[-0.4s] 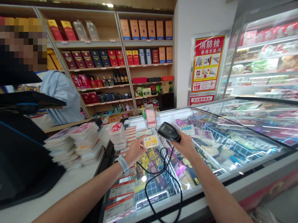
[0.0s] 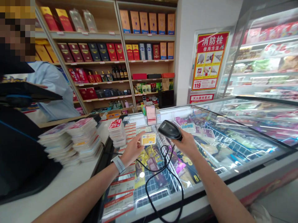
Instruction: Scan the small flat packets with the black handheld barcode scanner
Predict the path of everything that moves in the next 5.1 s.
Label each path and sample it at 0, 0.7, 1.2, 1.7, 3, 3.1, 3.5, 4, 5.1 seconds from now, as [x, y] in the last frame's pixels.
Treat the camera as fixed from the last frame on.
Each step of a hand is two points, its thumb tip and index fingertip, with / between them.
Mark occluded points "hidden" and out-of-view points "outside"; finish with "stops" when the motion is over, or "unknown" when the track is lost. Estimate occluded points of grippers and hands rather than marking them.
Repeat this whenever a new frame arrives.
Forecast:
small flat packet with yellow label: [149, 139] [147, 138] [149, 143] [147, 139] [145, 136] [146, 136] [146, 136] [145, 135] [142, 129]
left hand: [143, 147]/[145, 132] [142, 148]/[142, 134] [147, 143]/[143, 138] [147, 147]/[143, 140] [141, 144]/[144, 131] [141, 144]/[144, 131] [142, 144]/[143, 132] [141, 143]/[142, 132] [140, 139]/[137, 127]

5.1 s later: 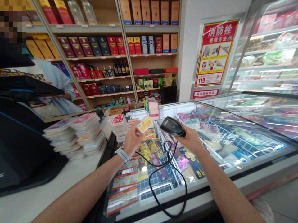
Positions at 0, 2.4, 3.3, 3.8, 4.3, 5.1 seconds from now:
small flat packet with yellow label: [145, 125] [140, 119] stops
left hand: [143, 134]/[140, 123] [139, 130]/[134, 118] stops

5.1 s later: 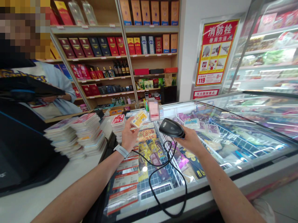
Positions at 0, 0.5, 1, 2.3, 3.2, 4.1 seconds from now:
small flat packet with yellow label: [140, 119] [139, 119] [139, 119] [113, 108] [119, 113] [119, 115]
left hand: [139, 129]/[133, 118] [138, 129]/[133, 118] [139, 129]/[133, 118] [114, 118]/[105, 104] [116, 122]/[128, 113] [113, 126]/[126, 115]

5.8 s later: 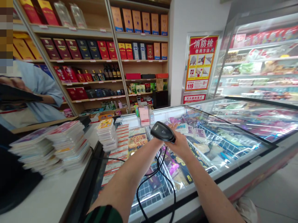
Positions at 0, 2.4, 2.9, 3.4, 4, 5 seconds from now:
small flat packet with blue label: [182, 128] hidden [143, 139] [142, 138] [139, 140] [138, 140]

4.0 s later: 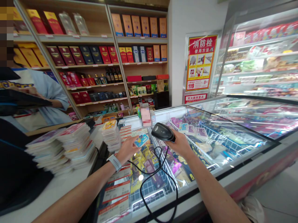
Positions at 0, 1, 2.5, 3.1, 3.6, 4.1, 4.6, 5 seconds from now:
small flat packet with blue label: [141, 140] [140, 139] [140, 138] [138, 137] [136, 136] [135, 134] [135, 132] [134, 131]

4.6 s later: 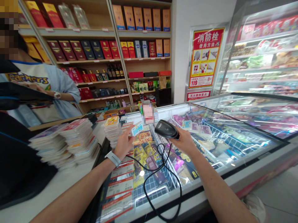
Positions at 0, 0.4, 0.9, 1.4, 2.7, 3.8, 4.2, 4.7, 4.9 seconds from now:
small flat packet with blue label: [137, 129] [136, 128] [136, 126] [136, 125] stops
left hand: [133, 138]/[134, 126] [134, 137]/[133, 126] [134, 135]/[131, 124] [134, 134]/[130, 124] stops

